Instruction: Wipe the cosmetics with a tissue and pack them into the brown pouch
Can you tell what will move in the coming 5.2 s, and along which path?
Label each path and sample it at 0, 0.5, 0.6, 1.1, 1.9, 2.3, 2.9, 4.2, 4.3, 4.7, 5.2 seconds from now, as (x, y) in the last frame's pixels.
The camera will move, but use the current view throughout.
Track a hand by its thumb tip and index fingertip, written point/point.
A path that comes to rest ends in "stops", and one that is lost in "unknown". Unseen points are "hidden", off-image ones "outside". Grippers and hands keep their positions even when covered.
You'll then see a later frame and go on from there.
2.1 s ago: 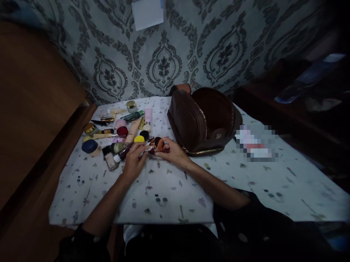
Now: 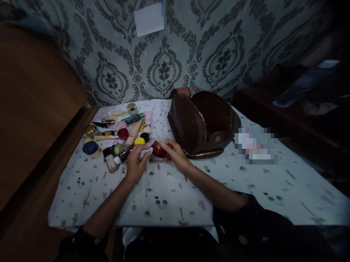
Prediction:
white tissue: (147, 151) (145, 151) (146, 152) (149, 152) (155, 155) (158, 154) (148, 148) (145, 152) stops
left hand: (149, 152)/(150, 150) (148, 151)/(148, 150) (148, 150)/(149, 150) (149, 152)/(152, 151) (155, 158)/(159, 156) (157, 157)/(162, 155) (147, 149)/(150, 145) (149, 151)/(146, 150) (148, 151)/(146, 150) (147, 149)/(145, 147) (146, 151)/(148, 149)
right hand: (160, 142)/(164, 147) (159, 142)/(154, 147) (159, 141)/(154, 148) (160, 140)/(155, 147) (163, 137)/(158, 146) (160, 139)/(156, 147) (159, 142)/(154, 145) (156, 151)/(157, 140) (154, 155)/(159, 138) (155, 162)/(157, 148) (154, 166)/(152, 147)

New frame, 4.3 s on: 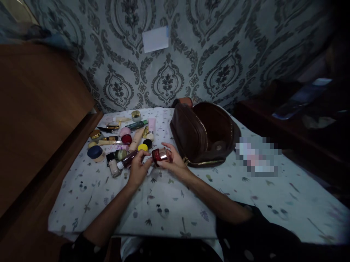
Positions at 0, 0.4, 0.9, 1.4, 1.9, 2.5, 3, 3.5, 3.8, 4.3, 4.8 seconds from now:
red jar with rose-gold lid: (161, 156) (161, 160) (160, 162) (159, 162) (158, 165) (157, 163) (158, 162) (158, 165) (158, 165) (159, 164) (156, 166)
white tissue: (148, 159) (147, 158) (146, 158) (148, 162) (144, 159) (147, 158) (140, 157) (147, 160) (143, 163) (146, 170) (148, 157)
left hand: (151, 157)/(149, 156) (150, 155)/(148, 153) (149, 157)/(151, 155) (150, 160)/(152, 159) (152, 153)/(148, 161) (150, 166)/(149, 154) (144, 159)/(142, 154) (149, 161)/(151, 156) (146, 162)/(147, 160) (150, 172)/(152, 169) (151, 157)/(152, 153)
right hand: (157, 161)/(162, 145) (157, 169)/(160, 155) (156, 172)/(155, 153) (156, 171)/(154, 153) (156, 174)/(152, 152) (156, 173)/(147, 159) (156, 172)/(158, 149) (156, 174)/(155, 158) (155, 174)/(155, 158) (156, 172)/(156, 157) (155, 174)/(153, 159)

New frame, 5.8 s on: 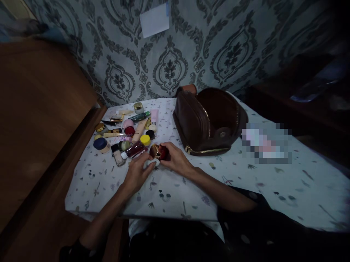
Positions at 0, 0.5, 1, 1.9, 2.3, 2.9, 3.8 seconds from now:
red jar with rose-gold lid: (159, 152) (159, 156) (159, 155) (159, 151) (160, 150) (157, 160) (181, 151)
white tissue: (153, 162) (153, 151) (152, 145) (158, 160) (147, 157) (150, 152) (154, 147)
left hand: (154, 162)/(153, 162) (156, 149)/(155, 149) (150, 146)/(155, 145) (156, 167)/(160, 164) (146, 161)/(151, 160) (150, 155)/(154, 153) (156, 149)/(158, 146)
right hand: (160, 160)/(158, 146) (159, 162)/(155, 149) (157, 163)/(154, 147) (160, 159)/(157, 144) (158, 160)/(158, 143) (155, 169)/(153, 151) (177, 167)/(173, 138)

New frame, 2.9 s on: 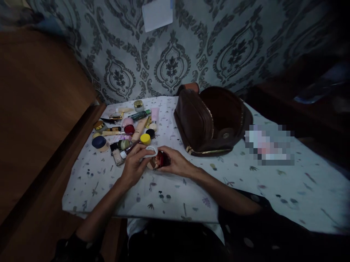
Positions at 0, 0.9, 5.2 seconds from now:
red jar with rose-gold lid: (157, 159) (184, 152) hidden
left hand: (151, 155)/(155, 153) (158, 149)/(159, 146) (211, 156)/(214, 134)
right hand: (156, 169)/(154, 150) (180, 169)/(176, 139) unknown

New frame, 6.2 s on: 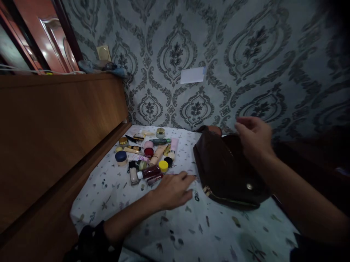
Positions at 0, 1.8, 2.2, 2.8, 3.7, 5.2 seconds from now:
dark jar with clear silvery-white lid: (139, 135) (140, 130) (146, 144) (163, 184) (171, 185) (171, 184)
left hand: (191, 191)/(195, 180) (143, 132)/(144, 127) unknown
right hand: (234, 119)/(232, 117) (165, 172)/(160, 173) (166, 169)/(163, 169) (172, 169)/(170, 164) (175, 188)/(175, 171) (170, 195)/(173, 175)

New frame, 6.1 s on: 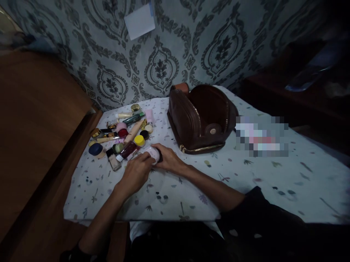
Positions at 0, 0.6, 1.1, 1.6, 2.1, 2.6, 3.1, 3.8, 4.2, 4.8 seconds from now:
left hand: (149, 164)/(155, 165) (138, 159)/(143, 155) (147, 160)/(152, 158) (149, 163)/(154, 160) (141, 155)/(144, 151) (151, 156)/(156, 152) (144, 153)/(147, 149) (149, 159)/(153, 154) (146, 147)/(150, 144) (145, 151)/(149, 150)

